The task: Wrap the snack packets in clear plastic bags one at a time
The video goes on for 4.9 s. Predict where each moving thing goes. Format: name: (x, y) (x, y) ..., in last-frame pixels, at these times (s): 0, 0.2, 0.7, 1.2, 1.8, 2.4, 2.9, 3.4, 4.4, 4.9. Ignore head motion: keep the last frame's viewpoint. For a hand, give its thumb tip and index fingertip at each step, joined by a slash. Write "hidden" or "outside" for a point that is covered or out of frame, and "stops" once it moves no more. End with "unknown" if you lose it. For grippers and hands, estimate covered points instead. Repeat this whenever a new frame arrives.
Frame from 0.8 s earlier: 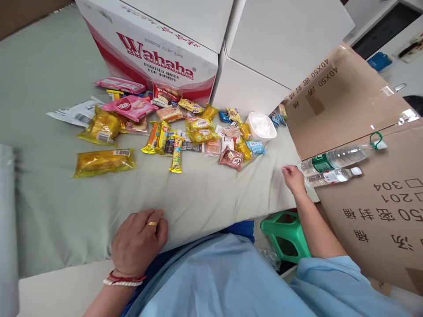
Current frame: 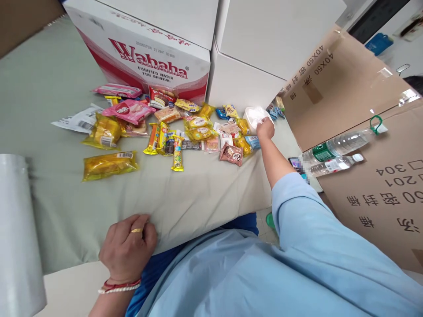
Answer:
clear plastic bag: (258, 117) (261, 121) (187, 205) (196, 193) (203, 193) (208, 204) (214, 207) (215, 209) (208, 210) (209, 206)
left hand: (145, 224)/(150, 216) (145, 224)/(151, 215) (173, 206)/(174, 198) (178, 204)/(174, 207) (183, 199)/(182, 202) unknown
right hand: (261, 123)/(261, 121) (270, 118)/(268, 118) (191, 194)/(189, 195) (210, 185)/(213, 186) (221, 185)/(222, 187) (228, 194)/(225, 197) (230, 206)/(225, 202) (227, 195)/(230, 192) (220, 195)/(217, 199) (216, 200)/(216, 203)

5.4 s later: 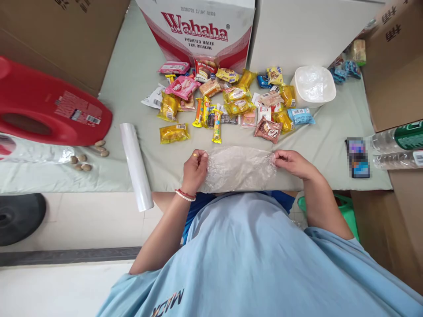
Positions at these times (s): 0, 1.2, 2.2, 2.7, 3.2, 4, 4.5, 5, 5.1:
dark snack packet with white ends: (229, 119) (229, 119) (229, 119) (229, 119) (229, 119) (237, 107) (226, 159) (222, 159) (222, 159)
left hand: (208, 154)/(207, 157) (213, 173)/(199, 154) (224, 161)/(224, 149) (215, 162)/(213, 149) (215, 165)/(214, 150) (215, 166)/(213, 151) (212, 164)/(212, 150) stops
right hand: (271, 162)/(274, 164) (222, 163)/(223, 163) (224, 114)/(220, 116) (260, 152)/(255, 148) unknown

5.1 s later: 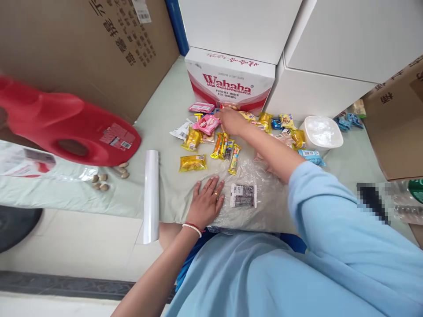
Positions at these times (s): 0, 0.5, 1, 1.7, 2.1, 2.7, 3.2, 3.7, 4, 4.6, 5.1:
clear plastic bag: (251, 195) (250, 197) (247, 203) (244, 199) stops
red snack packet: (227, 117) (231, 118) (249, 186) (242, 195) (247, 196) stops
clear snack packet with red ends: hidden hidden (228, 112) (228, 112) (228, 112) (228, 112) (228, 112) (228, 112) (244, 119) (241, 121) (237, 121)
yellow cake packet: (258, 140) (258, 140) (258, 140) (258, 140) (258, 140) (258, 140) (258, 140) (258, 140) (258, 140) (245, 146) (249, 146)
left hand: (223, 196)/(225, 182) (223, 196)/(225, 182) (223, 196)/(226, 182) (223, 196)/(225, 182) (214, 200)/(217, 185) (208, 204)/(213, 196) stops
right hand: (222, 124)/(216, 121) (230, 123)/(232, 119) (248, 188)/(244, 181) (243, 204)/(238, 191) (251, 214)/(248, 191) (261, 150)/(253, 148) (249, 119)/(250, 122) (241, 123)/(242, 120) (258, 110)/(257, 108) (251, 150)/(253, 144) (241, 125)/(238, 121)

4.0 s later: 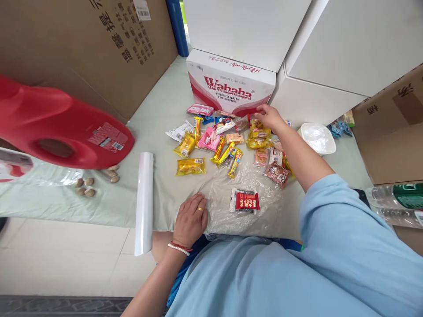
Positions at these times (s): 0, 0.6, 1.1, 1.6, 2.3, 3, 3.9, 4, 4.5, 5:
red snack packet: (247, 201) (247, 201) (247, 201) (247, 201) (247, 201) (246, 201) (259, 249) (252, 249) (268, 233) (240, 199)
clear snack packet with red ends: (243, 122) (241, 125) (237, 124) (251, 112) (238, 204) (240, 217) (234, 196) (243, 195) (247, 202) hidden
yellow cake packet: (258, 143) (244, 150) (249, 150) stops
left hand: (203, 208)/(208, 200) (204, 207)/(208, 200) (204, 207)/(209, 200) (204, 207)/(209, 199) (206, 208)/(209, 201) (226, 214)/(240, 198) (226, 201)/(228, 187) (232, 200)/(232, 185) (228, 210)/(236, 187) (215, 211)/(215, 191)
right hand: (257, 115)/(257, 112) (250, 154)/(251, 148) (240, 129)/(237, 124) (251, 119)/(253, 111) (238, 216)/(237, 189) (249, 209)/(240, 194) (265, 253)/(243, 244) (259, 253)/(236, 242) (272, 240)/(255, 225) (242, 212)/(236, 193)

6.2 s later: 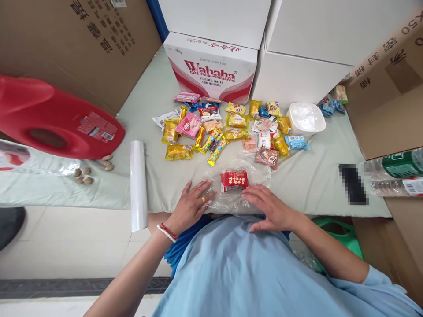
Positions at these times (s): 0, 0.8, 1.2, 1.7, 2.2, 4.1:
clear plastic bag: (234, 187) (232, 178) (229, 177) (234, 169) (238, 174) (233, 174)
clear snack packet with red ends: (226, 182) (226, 182) hidden hidden hidden (231, 174)
left hand: (208, 202)/(217, 194) (205, 172)/(203, 177) (199, 182)/(199, 178) (235, 187)/(240, 177) (237, 183)/(236, 179) (232, 180)/(236, 177)
right hand: (248, 224)/(240, 196) (252, 172)/(259, 181) (243, 173)/(240, 169) (239, 173)/(238, 176) (238, 154)/(238, 148) (240, 203)/(231, 206)

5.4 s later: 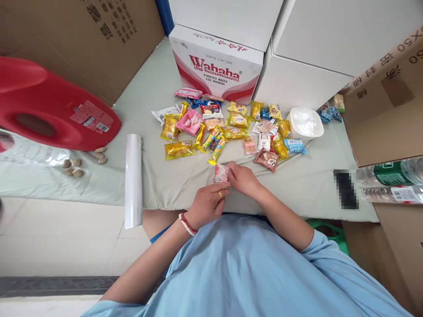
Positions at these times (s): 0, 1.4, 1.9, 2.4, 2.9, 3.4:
clear plastic bag: (222, 175) (284, 163) (335, 129) (334, 117) (337, 116) (340, 116)
dark snack packet with white ends: hidden (283, 163) (335, 129) (334, 117) hidden hidden
left hand: (221, 196)/(231, 194) (235, 197)/(247, 191) (206, 190)/(210, 180) unknown
right hand: (229, 172)/(228, 174) (293, 170)/(289, 168) (335, 127)/(335, 128) (338, 116)/(338, 116) (327, 107)/(322, 107) (314, 119)/(312, 120)

